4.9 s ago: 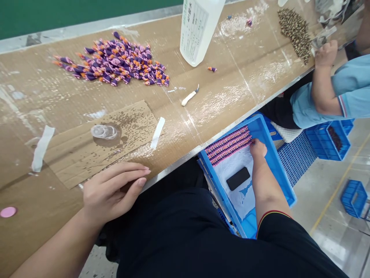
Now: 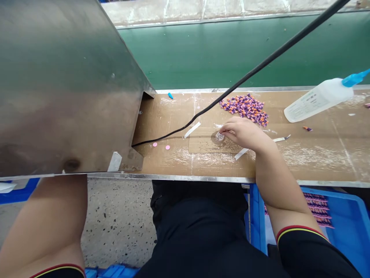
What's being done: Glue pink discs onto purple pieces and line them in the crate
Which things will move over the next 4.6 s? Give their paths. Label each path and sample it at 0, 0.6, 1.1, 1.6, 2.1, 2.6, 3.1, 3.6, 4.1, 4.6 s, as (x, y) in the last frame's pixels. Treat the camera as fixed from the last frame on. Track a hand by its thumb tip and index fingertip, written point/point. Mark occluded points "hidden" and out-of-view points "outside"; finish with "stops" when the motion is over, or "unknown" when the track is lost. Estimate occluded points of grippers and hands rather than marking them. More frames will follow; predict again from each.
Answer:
purple and orange piece: (219, 133) (222, 127) (239, 119) (202, 159) (205, 163) (201, 165) (199, 163) (200, 163) (200, 166) (215, 167)
small pink disc: hidden hidden (143, 182) (193, 155) (195, 159) (193, 157) (195, 160) (198, 162) (199, 164) (211, 166)
right hand: (223, 131)/(218, 135) (227, 127)/(224, 127) (237, 122)/(237, 120) (203, 161)/(200, 161) (206, 163)/(205, 162) (203, 167)/(200, 165) (201, 165)/(197, 163) (202, 166)/(199, 163) (202, 169)/(198, 167) (214, 170)/(214, 165)

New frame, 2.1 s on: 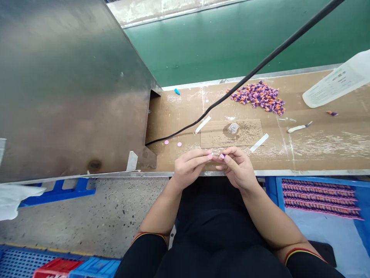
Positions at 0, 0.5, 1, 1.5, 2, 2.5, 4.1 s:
purple and orange piece: (222, 157) (218, 159) (216, 157) (217, 157) (218, 160) (233, 160) (276, 206)
small pink disc: (210, 153) (209, 151) (212, 154) (215, 156) (216, 158) (229, 159) hidden
left hand: (210, 161)/(213, 160) (207, 152)/(209, 153) (212, 156)/(211, 155) (214, 159)/(214, 156) (215, 163)/(218, 159) (219, 164)/(224, 158) (264, 156)/(260, 151)
right hand: (223, 157)/(221, 156) (220, 161)/(217, 159) (218, 159)/(214, 157) (219, 159)/(216, 157) (219, 163)/(217, 161) (232, 163)/(233, 157) (277, 208)/(272, 206)

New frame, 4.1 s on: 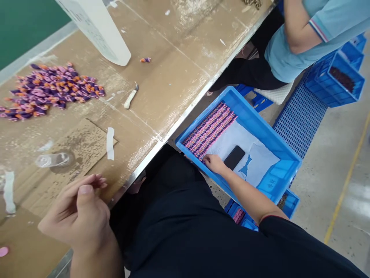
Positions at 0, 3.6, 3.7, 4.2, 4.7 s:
purple and orange piece: hidden hidden hidden (14, 200) outside
left hand: (91, 182)/(91, 177) outside outside outside/(11, 193) outside
right hand: (204, 160)/(202, 162) (6, 86)/(30, 93) (10, 94)/(32, 98) (8, 208)/(16, 196) outside/(5, 209)

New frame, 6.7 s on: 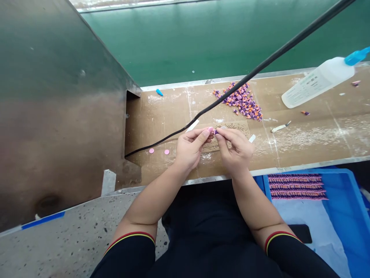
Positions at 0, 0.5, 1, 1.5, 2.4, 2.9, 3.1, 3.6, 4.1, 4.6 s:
purple and orange piece: (215, 132) (214, 133) (214, 134) (216, 135) (235, 158) (240, 158) (302, 166) (271, 203) stops
small pink disc: (210, 130) (211, 132) (212, 133) (214, 134) (234, 158) (238, 158) (295, 165) hidden hidden hidden
left hand: (212, 131)/(211, 130) (214, 133)/(212, 130) (217, 135)/(216, 133) (219, 138)/(218, 134) (213, 135)/(218, 135) (211, 131)/(212, 132) (213, 129)/(208, 129) (221, 132)/(215, 131) (222, 133)/(218, 136) (223, 133)/(220, 136)
right hand: (217, 134)/(212, 130) (218, 133)/(211, 131) (215, 137)/(210, 133) (218, 138)/(212, 133) (236, 155)/(235, 161) (240, 160)/(236, 159) (293, 167)/(289, 164) (273, 206)/(267, 202) (272, 205)/(265, 202) (275, 206)/(266, 200)

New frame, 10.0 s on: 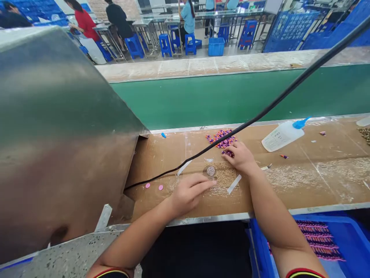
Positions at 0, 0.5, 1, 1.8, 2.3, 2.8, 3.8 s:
purple and orange piece: hidden (221, 158) (211, 170) (199, 176) (197, 174) (198, 174) (223, 185)
small pink disc: hidden (197, 171) (197, 169) (197, 173) (195, 171) (196, 172) (220, 185)
left hand: (204, 185)/(217, 183) (202, 171)/(203, 165) (199, 169)/(201, 165) (198, 172)/(199, 170) stops
right hand: (223, 154)/(223, 153) (220, 158)/(218, 158) (214, 170)/(211, 172) (200, 178)/(199, 175) (199, 176)/(196, 173) (200, 175)/(196, 173) (222, 187)/(217, 187)

